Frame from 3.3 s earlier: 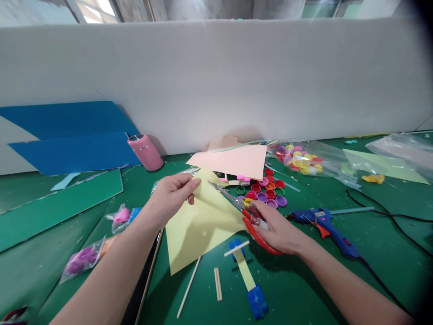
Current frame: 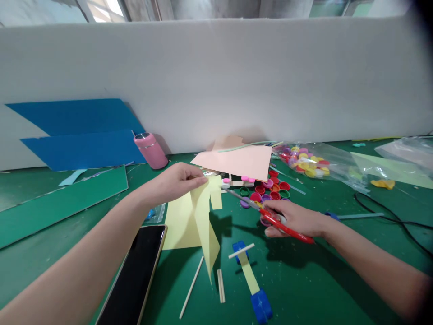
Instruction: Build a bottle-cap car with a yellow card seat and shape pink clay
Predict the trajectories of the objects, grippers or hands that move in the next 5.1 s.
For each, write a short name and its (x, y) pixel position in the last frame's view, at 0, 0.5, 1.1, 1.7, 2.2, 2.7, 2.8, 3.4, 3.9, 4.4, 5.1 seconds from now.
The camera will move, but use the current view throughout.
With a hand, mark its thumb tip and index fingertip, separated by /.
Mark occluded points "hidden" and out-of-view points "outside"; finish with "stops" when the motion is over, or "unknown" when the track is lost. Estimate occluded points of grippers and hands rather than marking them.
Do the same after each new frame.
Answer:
large yellow card sheet: (191, 219) (195, 220) (200, 195) (204, 182) stops
red and yellow scissors: (263, 212) (243, 183) (259, 180) (302, 189) (297, 241) (314, 270) (313, 275) (342, 268) (331, 228) (369, 234) (338, 306)
small yellow card piece: hidden (224, 199) (238, 198) (266, 210) (256, 265) (263, 279) (261, 281) (278, 224) (278, 224) (281, 262) outside
left hand: (211, 180)/(195, 190) (217, 180)/(204, 190) (211, 172)/(205, 182) (236, 208)/(235, 209) (270, 291)/(263, 309) outside/(269, 312) outside/(277, 324) outside (292, 314)/(296, 302) (291, 224)/(286, 211) outside
right hand: (265, 234)/(268, 222) (223, 201)/(232, 190) (240, 198)/(246, 188) (273, 214)/(276, 198) (272, 286)/(272, 259) (272, 301)/(280, 269) (270, 307)/(279, 272) (292, 287)/(296, 263) (307, 238)/(317, 229) (331, 237)/(339, 231) outside/(306, 305)

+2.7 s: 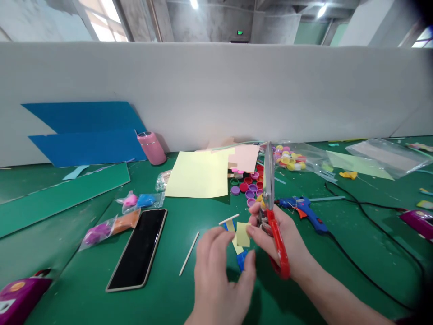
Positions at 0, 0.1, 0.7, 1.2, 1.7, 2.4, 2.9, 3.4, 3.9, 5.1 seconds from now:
red and yellow scissors: (269, 210) (268, 213) (286, 208) (295, 199) (315, 198) (289, 238) (266, 250) hidden hidden (261, 277)
small yellow card piece: (243, 235) (242, 235) (256, 197) (256, 197) (255, 218) (251, 268) (240, 254) (224, 215) (230, 217) (232, 219)
left hand: (246, 249)/(240, 236) (245, 253)/(245, 240) (237, 250)/(242, 261) (261, 251)/(264, 245) (271, 204)/(267, 195) (252, 264)/(251, 279) (244, 260)/(239, 273) (227, 220)/(223, 229) (232, 222)/(231, 230) (234, 223)/(233, 232)
right hand: (242, 228)/(250, 215) (240, 230)/(249, 217) (256, 221)/(261, 212) (277, 208)/(286, 202) (292, 203)/(299, 199) (267, 253)/(270, 244) (248, 273)/(252, 255) unknown

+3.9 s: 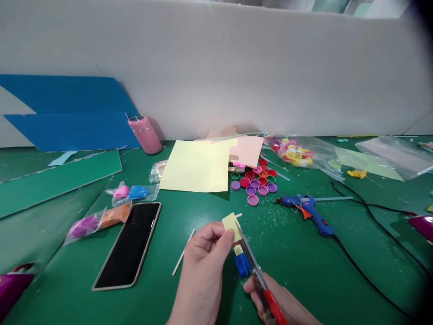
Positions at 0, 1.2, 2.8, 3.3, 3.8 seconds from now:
red and yellow scissors: hidden (261, 285) hidden (263, 283) (277, 273)
small yellow card piece: (232, 227) (234, 229) (238, 235) (243, 238) (255, 243)
left hand: (233, 229)/(231, 239) (235, 230)/(234, 241) (240, 235)/(237, 245) (245, 238)/(241, 250) (256, 242)/(250, 256)

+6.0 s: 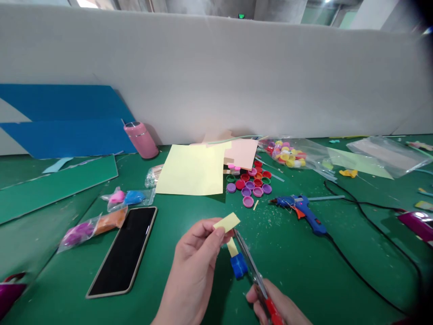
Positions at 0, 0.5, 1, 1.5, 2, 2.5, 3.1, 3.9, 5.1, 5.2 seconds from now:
red and yellow scissors: (262, 291) (260, 284) (260, 283) (260, 282) (271, 279) (279, 230) (256, 218) stops
small yellow card piece: (227, 224) (238, 236) (239, 237) (239, 236) (237, 236) (230, 252) (239, 250) (246, 246) stops
blue hot glue gun: (300, 206) (300, 206) (300, 206) (300, 206) (300, 206) (300, 206) (300, 206) (300, 206) (284, 219) (277, 222)
left hand: (225, 226)/(226, 229) (235, 236)/(233, 248) (237, 237)/(236, 249) (237, 236)/(237, 246) (242, 233)/(242, 241) (232, 251)/(234, 258) (238, 249)/(242, 263) (248, 245)/(248, 256) stops
right hand: (248, 275)/(248, 302) (248, 277)/(247, 301) (248, 275)/(248, 298) (251, 278)/(253, 302) (263, 283)/(263, 300) (289, 247)/(288, 226) (269, 237)/(261, 227) (276, 226)/(274, 231) (272, 244)/(277, 239) (262, 249)/(266, 241)

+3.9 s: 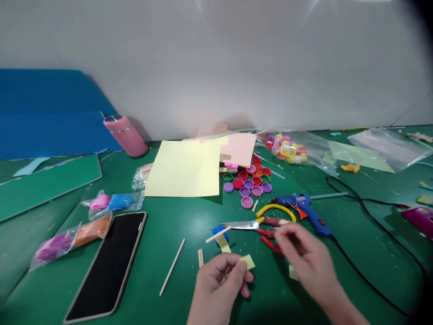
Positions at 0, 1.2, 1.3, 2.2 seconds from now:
blue hot glue gun: (303, 205) (290, 229) (282, 232) (282, 239)
right hand: (280, 236)/(278, 239) (276, 259)/(281, 250) (265, 265)/(268, 253) (262, 261)/(266, 268)

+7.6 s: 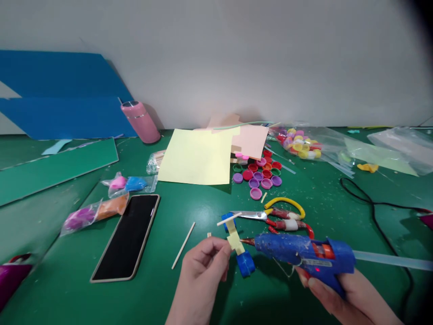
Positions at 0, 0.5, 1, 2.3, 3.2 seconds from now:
small yellow card piece: (234, 241) (236, 243) (237, 244) (239, 216) (220, 206)
blue hot glue gun: (313, 257) (311, 259) (311, 257) (327, 202) (327, 202)
left hand: (230, 243)/(231, 259) (235, 244)/(235, 261) (236, 247)/(236, 263) (233, 225)/(242, 229) (216, 204)/(221, 206)
right hand: (306, 277)/(298, 271) (306, 274)/(299, 273) (305, 277)/(299, 275) (286, 214)/(280, 210) (251, 202)/(244, 196)

